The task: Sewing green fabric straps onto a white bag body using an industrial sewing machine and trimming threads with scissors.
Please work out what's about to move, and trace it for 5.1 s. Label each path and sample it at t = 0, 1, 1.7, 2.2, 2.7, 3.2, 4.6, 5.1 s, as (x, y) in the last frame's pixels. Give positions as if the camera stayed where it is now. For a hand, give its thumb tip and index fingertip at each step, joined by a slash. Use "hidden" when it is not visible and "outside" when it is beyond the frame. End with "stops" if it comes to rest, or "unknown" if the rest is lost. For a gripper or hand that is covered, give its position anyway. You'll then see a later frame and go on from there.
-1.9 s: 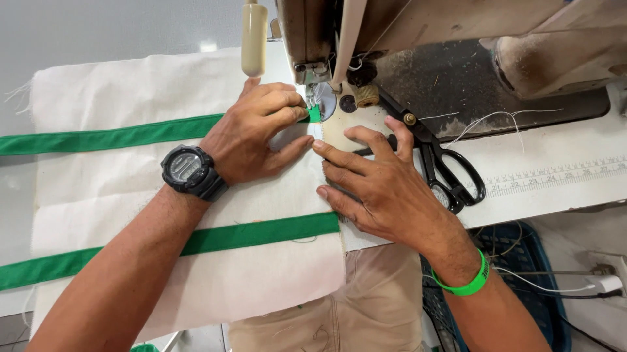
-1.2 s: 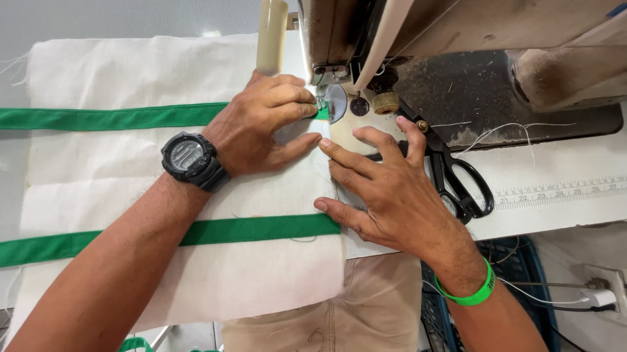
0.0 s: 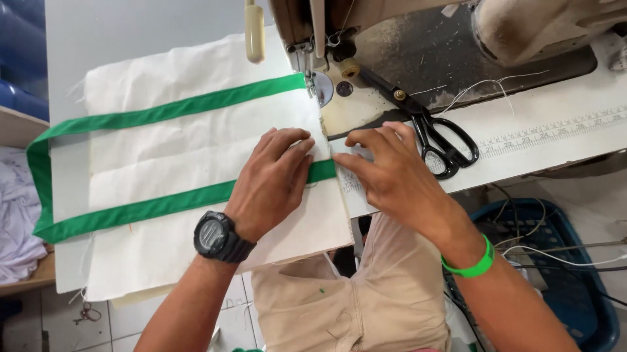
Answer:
white bag body with green straps: (211, 161) (212, 159) (210, 160) (210, 161) (213, 159) (213, 156) (204, 117) (205, 115)
left hand: (309, 157)/(313, 143) (304, 164)/(310, 144) (322, 178)/(320, 167) (320, 166)/(318, 164) (322, 163)/(320, 163) (325, 168)/(326, 150) (317, 126)/(305, 104) (317, 139)/(318, 131)
right hand: (364, 163)/(338, 159) (329, 147)/(329, 144) (342, 152)/(338, 149) (337, 169)/(337, 163) (336, 195)/(344, 195) (337, 198)/(340, 193) (337, 159)/(338, 151) (337, 167)/(337, 160)

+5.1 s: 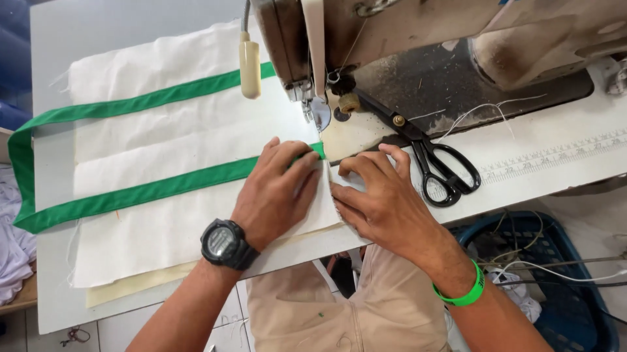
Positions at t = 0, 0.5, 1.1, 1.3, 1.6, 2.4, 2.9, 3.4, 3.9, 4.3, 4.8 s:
white bag body with green straps: (199, 147) (197, 143) (202, 146) (202, 146) (203, 149) (195, 140) (193, 130) (189, 113) (190, 105) (188, 88) (179, 88)
left hand: (316, 168)/(317, 160) (341, 218)/(328, 199) (330, 221)/(328, 220) (330, 223)/(327, 220) (343, 225)/(337, 214) (324, 194)/(317, 160) (320, 187)/(312, 149) (314, 166)/(307, 129) (313, 152)/(304, 114) (310, 137)/(296, 105) (310, 159)/(312, 155)
right hand: (336, 196)/(336, 190) (339, 210)/(341, 202) (350, 232)/(345, 219) (348, 234)/(345, 219) (349, 238)/(351, 227) (343, 237)/(338, 223) (340, 229)/(336, 217) (331, 213)/(327, 196) (325, 198)/(325, 177) (323, 184)/(322, 162) (327, 175)/(316, 153)

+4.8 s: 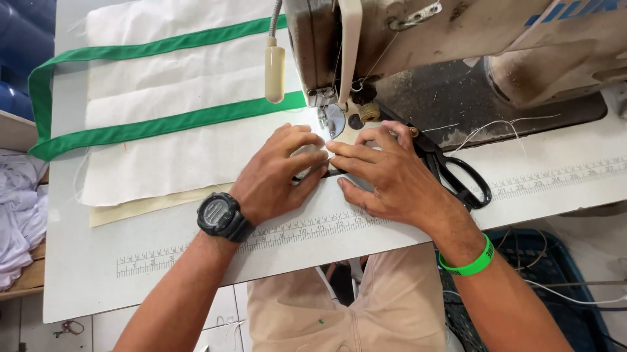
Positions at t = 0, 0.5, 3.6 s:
white bag body with green straps: (201, 88) (200, 84) (163, 116)
left hand: (325, 165)/(327, 160) (322, 175)/(327, 156) (247, 135)/(229, 134)
right hand: (339, 181)/(330, 158) (339, 174)/(333, 157) (565, 218)/(560, 176)

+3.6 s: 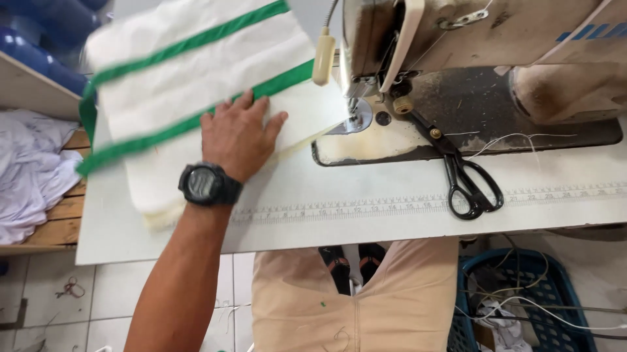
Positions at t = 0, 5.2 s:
white bag body with green straps: (211, 88) (278, 237)
left hand: (283, 115)/(264, 114) (185, 336)/(192, 311)

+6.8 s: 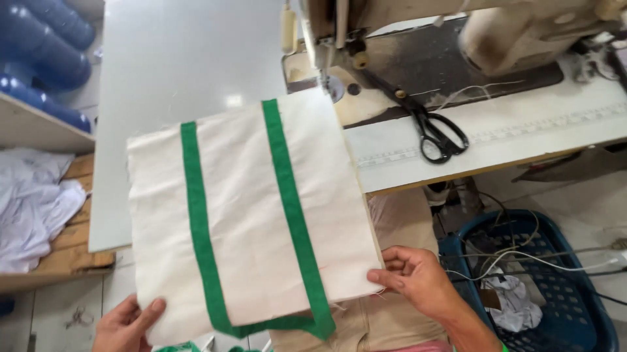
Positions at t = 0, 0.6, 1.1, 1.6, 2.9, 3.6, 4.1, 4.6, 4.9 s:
white bag body with green straps: (250, 210) (254, 198) (238, 177) (241, 181) (247, 195) (255, 200) (252, 197) stops
left hand: (166, 298)/(153, 302) (195, 132)/(175, 109) (191, 138)/(171, 116) (193, 139)/(166, 113) (342, 156)/(337, 129) (341, 161)/(323, 119) (140, 267)/(130, 251) (160, 306)/(166, 302) (157, 307)/(161, 306)
right hand: (371, 273)/(369, 263) (367, 271)/(362, 266) (361, 277)/(360, 269) (368, 278)/(366, 272) (377, 288)/(382, 288) (383, 290)/(382, 287) unknown

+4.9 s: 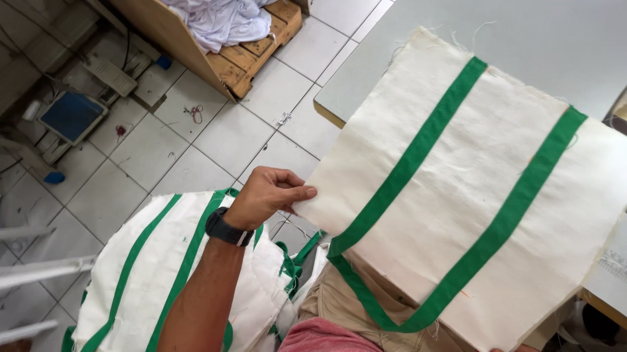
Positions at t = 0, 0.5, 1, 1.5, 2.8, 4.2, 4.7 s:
white bag body with green straps: (475, 188) (461, 194) (427, 187) (465, 181) (489, 168) (554, 152) (569, 128)
left hand: (313, 193)/(308, 192) (316, 196)/(306, 198) (386, 120)/(392, 111) (500, 97)/(478, 41) (593, 260)/outside (614, 241)/outside (619, 212)/outside
right hand: (500, 323)/(507, 316) (480, 350)/outside (467, 349)/(464, 339) (475, 346)/(468, 340) (483, 346)/(476, 343) (590, 262)/(621, 250) (609, 233)/outside

